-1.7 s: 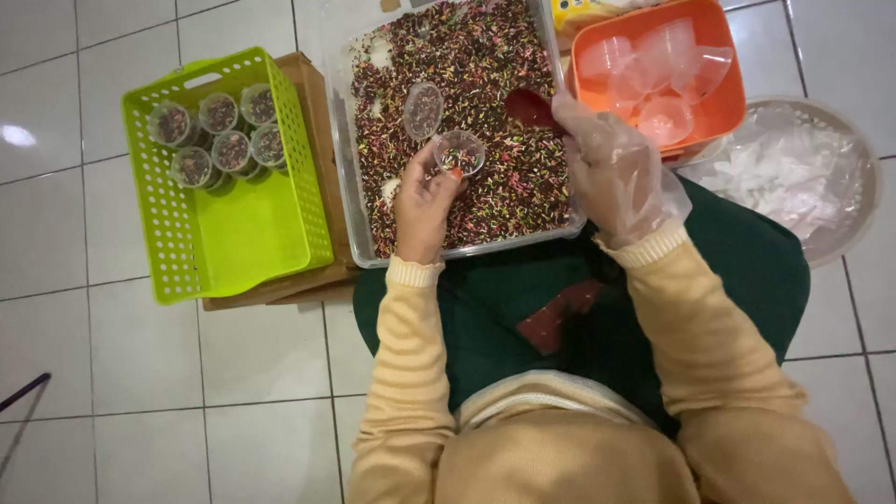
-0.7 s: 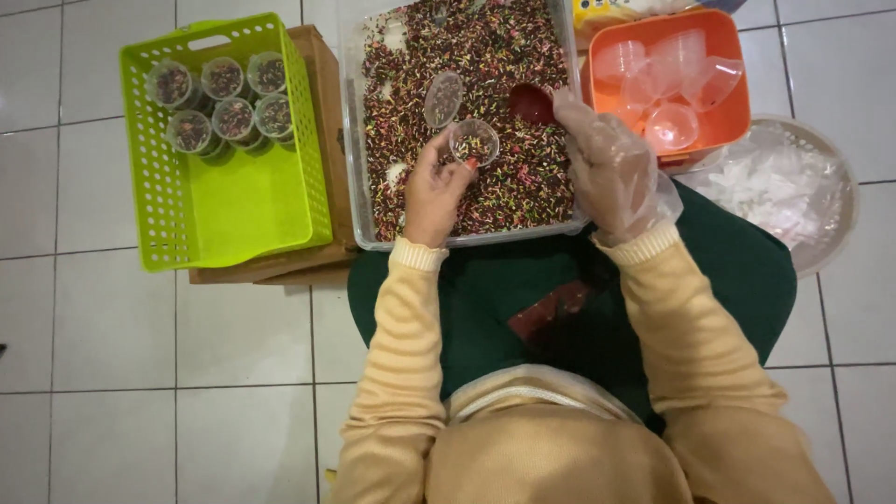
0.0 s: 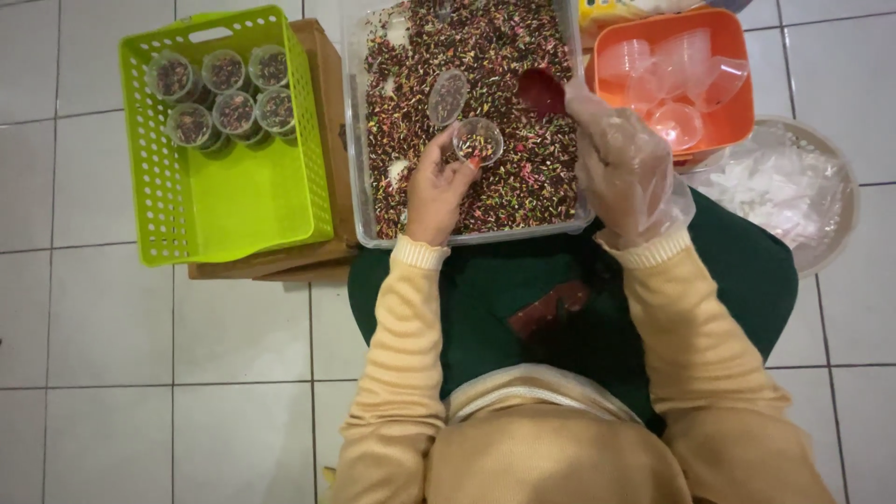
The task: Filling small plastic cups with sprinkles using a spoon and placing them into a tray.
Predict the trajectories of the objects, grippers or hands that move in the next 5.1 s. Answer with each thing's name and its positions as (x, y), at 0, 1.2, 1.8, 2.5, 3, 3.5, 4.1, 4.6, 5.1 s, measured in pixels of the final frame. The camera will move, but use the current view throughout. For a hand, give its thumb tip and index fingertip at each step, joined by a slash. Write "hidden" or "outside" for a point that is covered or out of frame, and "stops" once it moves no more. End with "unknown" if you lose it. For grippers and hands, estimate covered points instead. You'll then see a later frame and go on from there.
dark red plastic spoon: (546, 95) (548, 111) (559, 89) (540, 109) (534, 90) (518, 113) (548, 108) (535, 93) (550, 109)
right hand: (576, 120)/(581, 115) (575, 123)/(560, 110) (600, 106)/(583, 101) (582, 120)/(563, 123) (564, 110)/(555, 104) (565, 127)/(543, 114) (579, 121)/(564, 110) (575, 111)/(563, 98) (588, 117)/(563, 115)

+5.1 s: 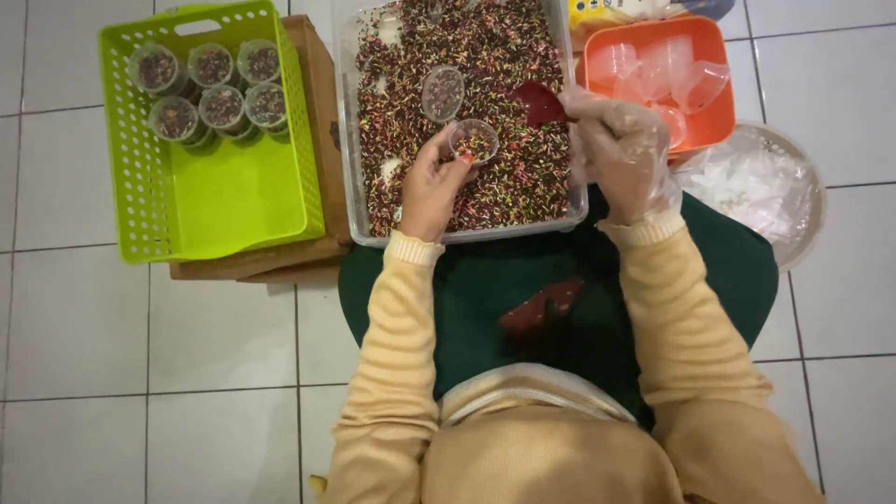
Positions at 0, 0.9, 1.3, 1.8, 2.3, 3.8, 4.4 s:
dark red plastic spoon: (547, 106) (532, 120) (495, 126) (524, 110) (508, 104) (540, 76) (544, 79)
right hand: (583, 114)/(560, 112) (568, 129)/(547, 118) (538, 143)/(526, 143) (562, 124)/(539, 110) (548, 119)/(536, 117) (570, 81)/(562, 84) (596, 83)/(575, 84)

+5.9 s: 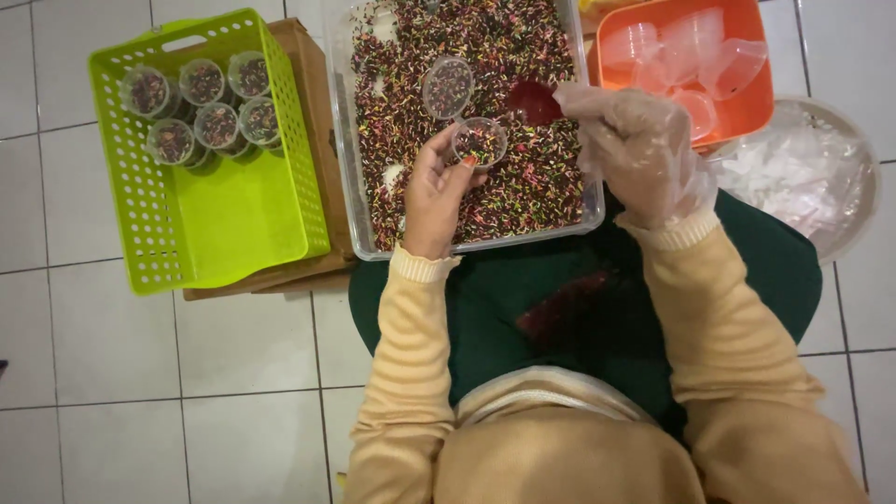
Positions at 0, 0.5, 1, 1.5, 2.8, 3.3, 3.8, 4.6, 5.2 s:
dark red plastic spoon: (540, 104) (514, 102) (540, 98) (526, 90) (534, 95) (538, 104) (531, 106) (537, 93) (498, 116)
right hand: (586, 112)/(560, 104) (566, 123)/(545, 111) (586, 100)/(566, 101) (575, 111)/(560, 105) (576, 103)/(558, 107) (594, 112)/(573, 113) (574, 114)/(551, 113) (581, 103)/(556, 94) (550, 128)/(536, 124)

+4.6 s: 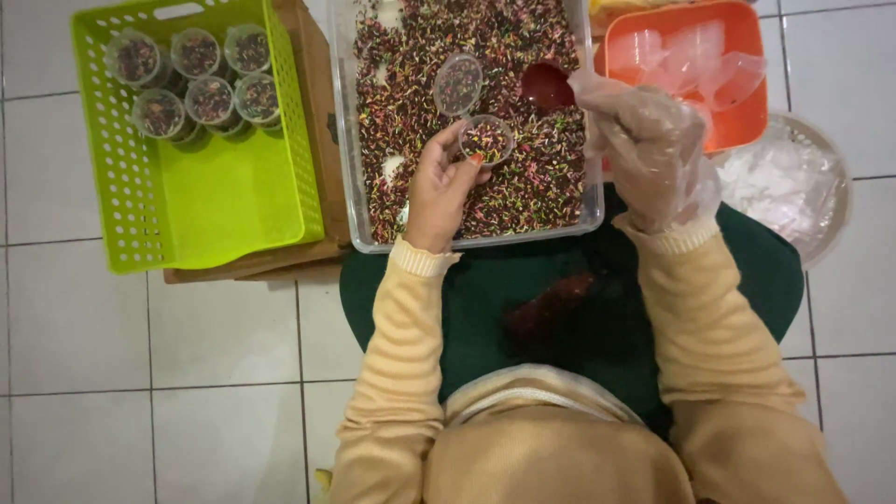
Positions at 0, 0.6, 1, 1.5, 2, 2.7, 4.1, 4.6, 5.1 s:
dark red plastic spoon: (554, 88) (517, 109) (505, 123) (537, 99) (542, 82) (510, 121) (498, 131) (556, 100) (520, 117)
right hand: (598, 101)/(574, 90) (569, 124)/(555, 119) (571, 146)/(543, 130) (579, 109)/(559, 98) (598, 104)/(570, 86) (554, 132)/(538, 124) (554, 149)/(531, 138) (603, 101)/(573, 101) (574, 120)/(550, 118)

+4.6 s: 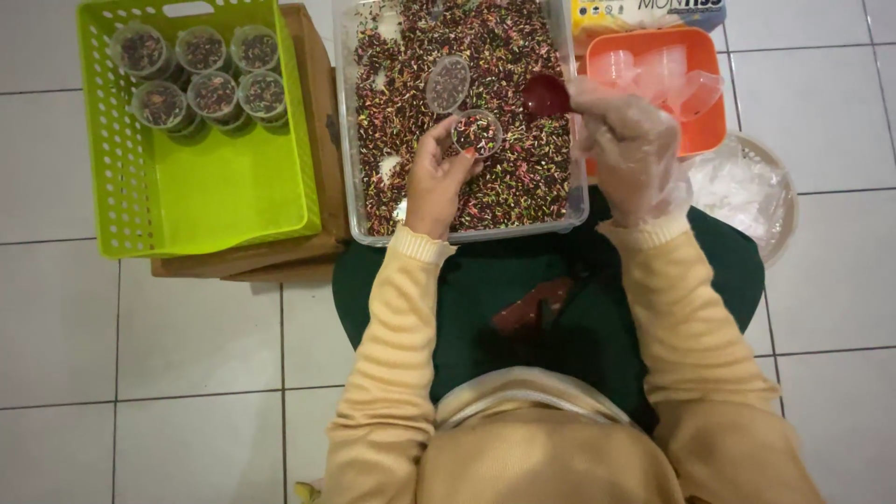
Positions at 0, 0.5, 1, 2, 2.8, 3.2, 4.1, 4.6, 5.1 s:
dark red plastic spoon: (553, 97) (523, 108) (534, 113) (534, 106) (497, 124) (527, 111) stops
small clear lidded cup with sprinkles: (476, 134) (477, 133) (474, 136) (477, 139) (474, 143) (475, 135) (576, 222) (542, 207) (502, 211)
left hand: (469, 154)/(457, 119) (471, 153)/(457, 120) (468, 154)/(454, 122) (471, 157)/(459, 123) (470, 157)/(456, 125) (469, 155)/(439, 113) (522, 228)/(518, 169) (510, 220)/(492, 165) (481, 214)/(477, 180)
right hand: (594, 99)/(567, 99) (570, 112)/(549, 111) (573, 114)/(556, 113) (572, 104)/(550, 106) (543, 137)/(529, 131) (559, 125)/(550, 103) (598, 185)/(594, 179) (584, 202)/(575, 178) (513, 203)/(502, 172)

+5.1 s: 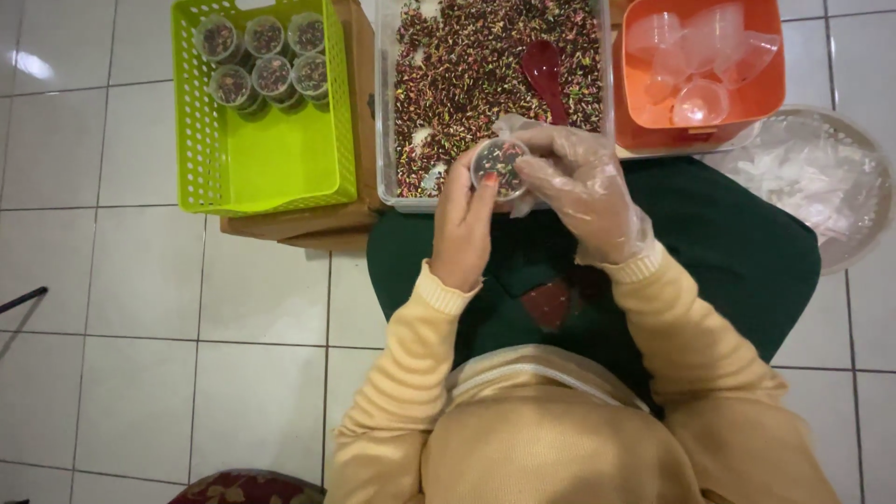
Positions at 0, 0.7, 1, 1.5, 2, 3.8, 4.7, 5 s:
small clear lidded cup with sprinkles: (501, 168) (495, 170) (489, 168) (406, 121) (239, 32) stops
empty small clear plastic cup: (749, 57) (749, 57) (749, 57) hidden hidden hidden (750, 62) (772, 44)
left hand: (490, 176)/(490, 144) (492, 179)/(483, 156) (481, 170)/(469, 151) (380, 133)/(367, 100) (218, 45)/(209, 19) (576, 302)/(585, 297) (546, 292)/(542, 280) (578, 282)/(580, 284)
right hand: (508, 158)/(502, 129) (509, 168)/(503, 157) (502, 172)/(496, 162) (503, 192)/(487, 160) (532, 152)/(506, 139) (744, 65)/outside (785, 42)/(785, 98) (787, 44)/(773, 63)

